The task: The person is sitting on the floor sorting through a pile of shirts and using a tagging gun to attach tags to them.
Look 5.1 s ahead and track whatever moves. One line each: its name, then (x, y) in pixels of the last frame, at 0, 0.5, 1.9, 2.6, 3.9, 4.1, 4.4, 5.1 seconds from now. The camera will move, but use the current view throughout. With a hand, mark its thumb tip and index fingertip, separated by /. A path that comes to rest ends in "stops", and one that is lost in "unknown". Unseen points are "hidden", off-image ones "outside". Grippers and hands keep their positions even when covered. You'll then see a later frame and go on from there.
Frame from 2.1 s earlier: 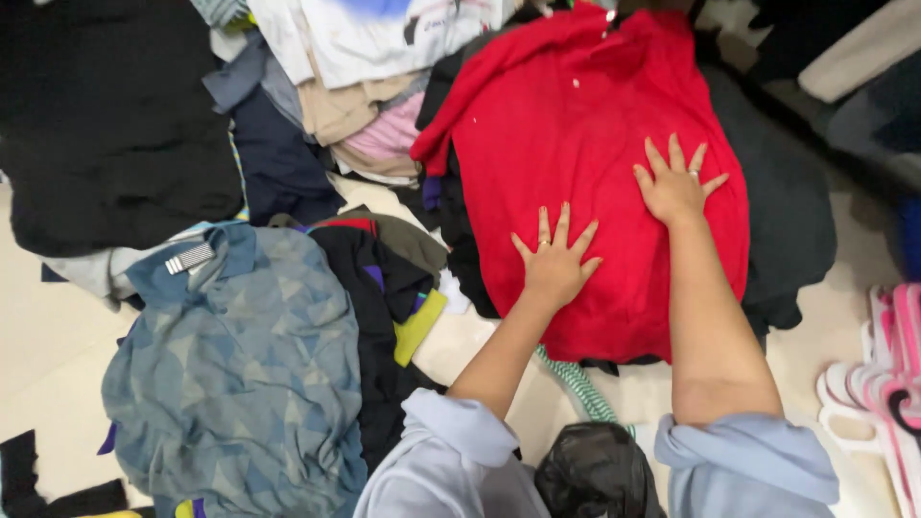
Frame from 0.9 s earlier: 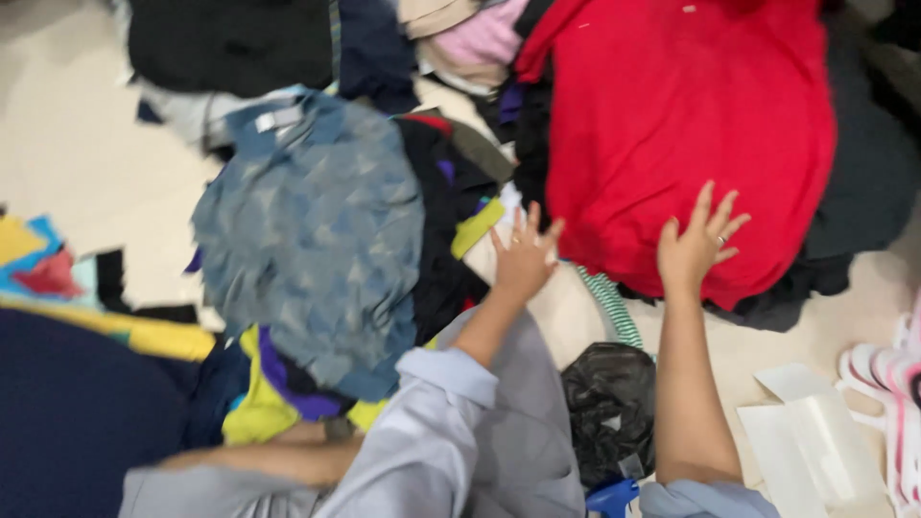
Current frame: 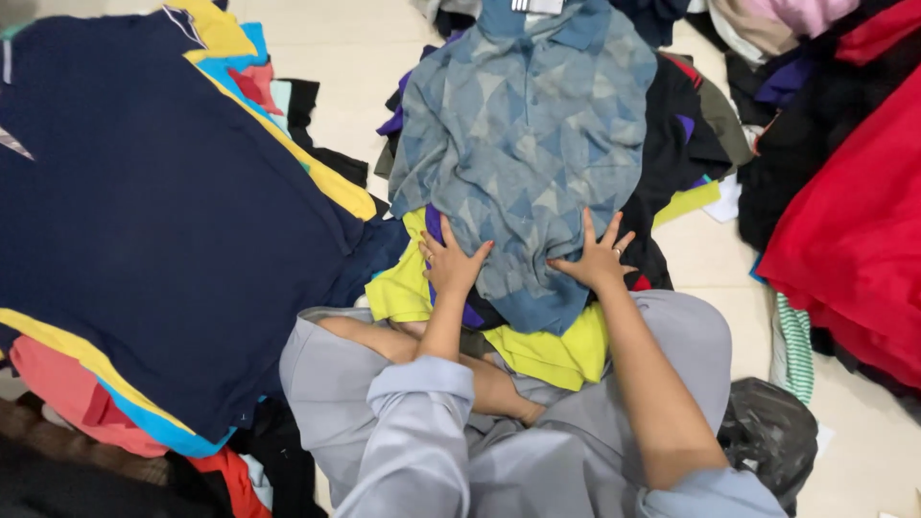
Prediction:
navy polo shirt with striped placket: (151, 216) (151, 216) (151, 216) (164, 231) (251, 299) (287, 293) (294, 292) (285, 295)
left hand: (492, 243)/(443, 218) (492, 244)/(439, 219) (268, 356)/(233, 307) (228, 344)/(221, 312) (75, 291)/(33, 274) (100, 256)/(47, 241) (87, 256)/(26, 248) (77, 249)/(51, 250)
right hand: (550, 263)/(586, 210) (601, 205)/(651, 205) (342, 288)/(294, 246) (310, 259)/(262, 247) (213, 277)/(174, 248) (227, 236)/(193, 203) (201, 185)/(168, 146) (230, 161)/(216, 158)

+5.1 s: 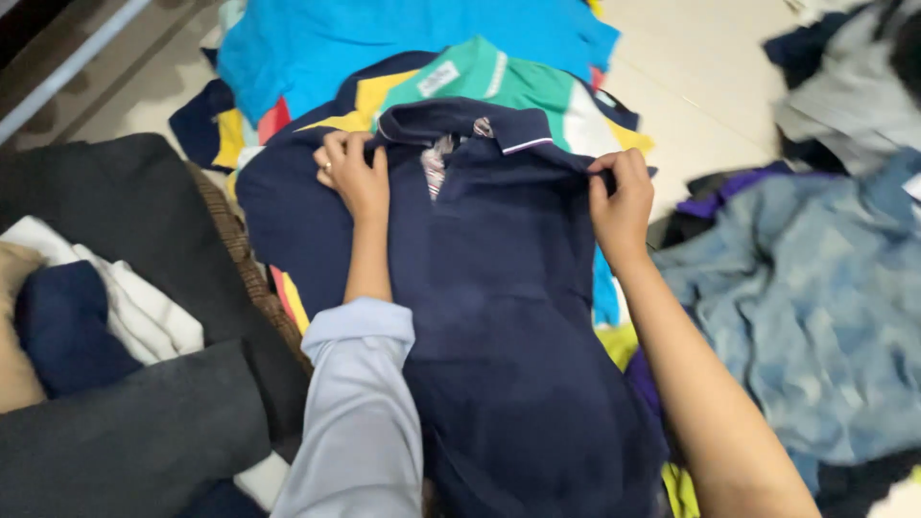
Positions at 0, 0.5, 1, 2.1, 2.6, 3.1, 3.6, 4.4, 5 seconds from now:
navy polo shirt with striped placket: (497, 295) (674, 463) (601, 421) (567, 384) stops
left hand: (386, 151)/(374, 143) (860, 450)/(867, 440) (809, 500)/(853, 468) (760, 478)/(779, 431) (760, 480)/(780, 432) (756, 478)/(777, 432) (784, 508)/(806, 465) outside outside
right hand: (593, 177)/(594, 173) outside outside (786, 503)/(831, 472) (784, 502)/(828, 472) (783, 503)/(828, 473) outside outside outside

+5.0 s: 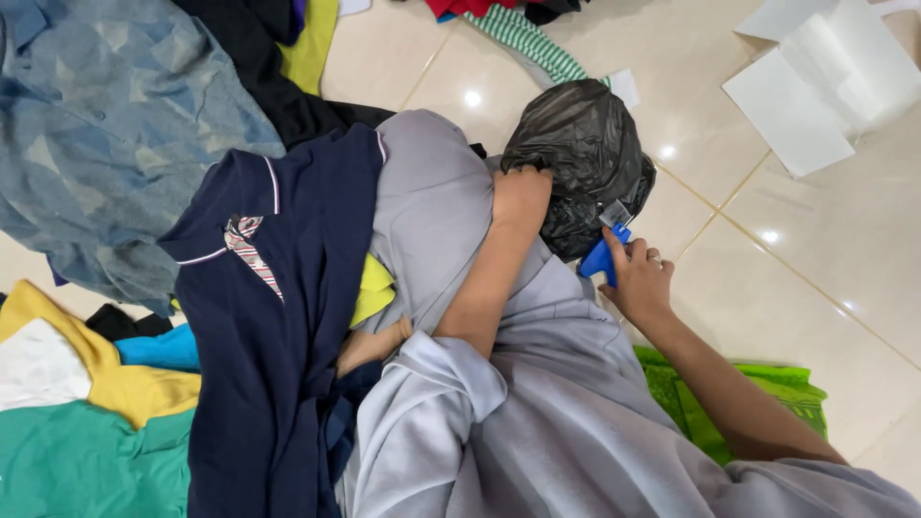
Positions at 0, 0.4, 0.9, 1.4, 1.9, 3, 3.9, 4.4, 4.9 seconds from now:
blue tagging gun: (604, 255) (643, 229) (623, 178) (606, 185) (609, 183) (307, 192) (284, 244) stops
black and white paper tag: hidden hidden hidden hidden hidden (165, 250) (231, 295) (235, 296) (261, 269)
left hand: (537, 183)/(540, 167) (559, 153)/(543, 152) (556, 196)/(562, 185) (544, 180)/(558, 169) (538, 183)/(551, 176) (207, 276)/(186, 252) (234, 307)/(207, 281) (235, 307)/(216, 272) (265, 279)/(235, 259)
right hand: (605, 290)/(610, 229) (636, 258)/(639, 183) (610, 200)/(633, 139) (598, 208)/(614, 146) (599, 209)/(619, 145) (331, 234)/(290, 144) (294, 247)/(268, 220) (292, 245)/(266, 218) (290, 253)/(270, 215)

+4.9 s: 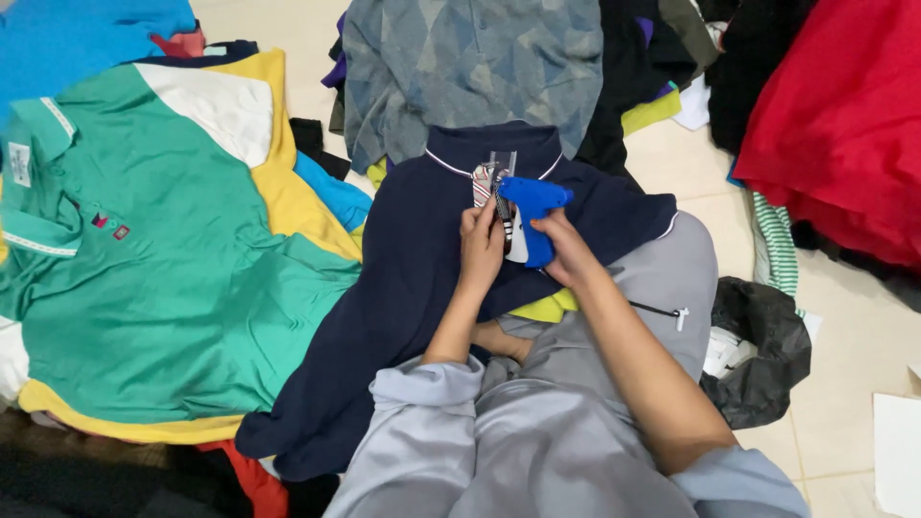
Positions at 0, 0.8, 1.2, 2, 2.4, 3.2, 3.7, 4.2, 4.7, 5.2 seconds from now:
navy polo shirt with striped placket: (410, 288) (402, 273) (401, 273) (398, 275) (395, 273) (394, 270) (389, 271) (397, 268) (484, 245) (484, 245)
blue tagging gun: (531, 213) (535, 195) (537, 194) (535, 191) (543, 192) (541, 189) (538, 188) (553, 187) (708, 212) (732, 316)
black and white paper tag: (504, 216) (509, 202) (507, 204) (507, 190) (511, 192) (514, 185) (468, 184) (477, 176) (488, 158) (488, 158)
left hand: (502, 224)/(500, 195) (485, 173)/(481, 167) (485, 169)/(483, 170) (487, 168)/(485, 167) (501, 169)/(503, 166) (505, 179)/(506, 166) (463, 160)/(459, 162) (471, 163)/(468, 151) (645, 242)/(652, 184) (717, 337)/(758, 294)
right hand: (537, 225)/(541, 191) (537, 205)/(544, 173) (536, 204)/(542, 172) (536, 204)/(538, 170) (535, 193)/(530, 176) (535, 184)/(524, 193) (535, 184)/(516, 185) (546, 193)/(538, 174) (689, 234)/(734, 191) (728, 335)/(763, 304)

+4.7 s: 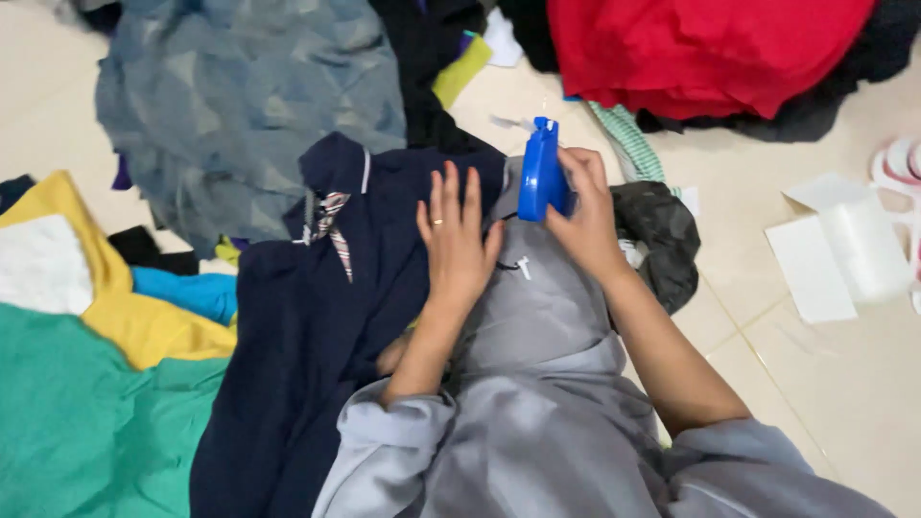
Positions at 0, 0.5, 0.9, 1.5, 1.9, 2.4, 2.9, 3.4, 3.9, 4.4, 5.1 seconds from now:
navy polo shirt with striped placket: (309, 324) (309, 324) (309, 324) (309, 324) (332, 323) (287, 313) (196, 116) (254, 114) (279, 103) stops
blue tagging gun: (541, 173) (623, 240) (611, 241) (636, 256) stops
left hand: (500, 226)/(474, 172) (615, 274)/(627, 221) (612, 264)/(614, 214) (338, 242)/(291, 215) (308, 253)/(269, 247) (202, 215)/(194, 206) outside (202, 93)/(154, 54) (274, 181)/(245, 151) (299, 219)/(273, 201) (18, 417)/outside
right hand: (531, 204)/(547, 148) (631, 259)/(646, 218) (630, 257)/(643, 214) (476, 187)/(476, 131) (459, 207)/(456, 179) (473, 108)/(465, 89) outside (209, 61)/(189, 24) (272, 113)/(249, 80) (335, 186)/(312, 156) (213, 250)/(170, 234)

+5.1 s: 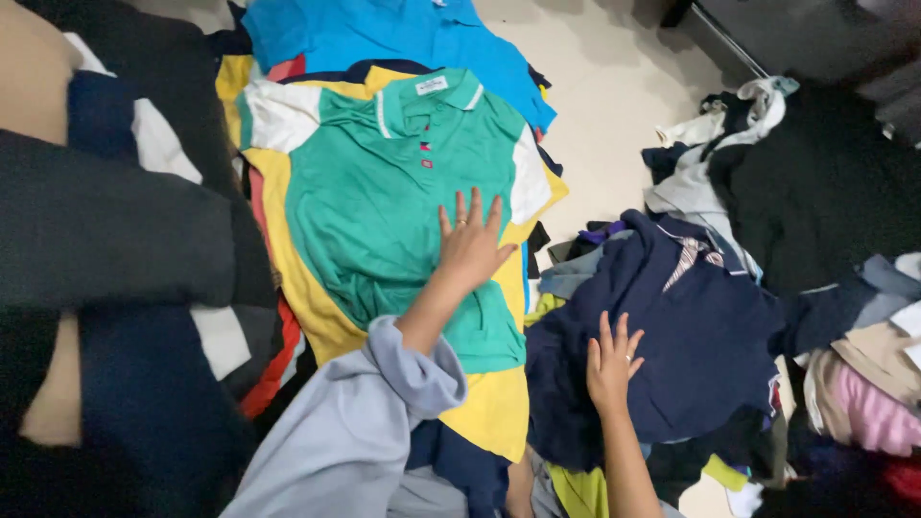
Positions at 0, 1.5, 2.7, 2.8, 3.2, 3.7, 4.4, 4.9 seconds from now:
green polo shirt with white sleeves: (410, 223) (429, 224) (489, 272) (510, 290) (696, 455) (520, 408) (505, 408) (505, 407)
left hand: (513, 247)/(496, 200) (381, 118)/(377, 94) (563, 163)/(570, 161) (583, 167)/(592, 164) (746, 300)/(745, 284) (594, 419)/(613, 380) (567, 439)/(581, 408) (569, 438)/(580, 406)
right hand: (592, 341)/(601, 315) (488, 135)/(492, 111) (624, 298)/(619, 290) (664, 320)/(658, 308) outside (641, 455)/(666, 445) (588, 441)/(612, 433) (591, 441)/(614, 433)

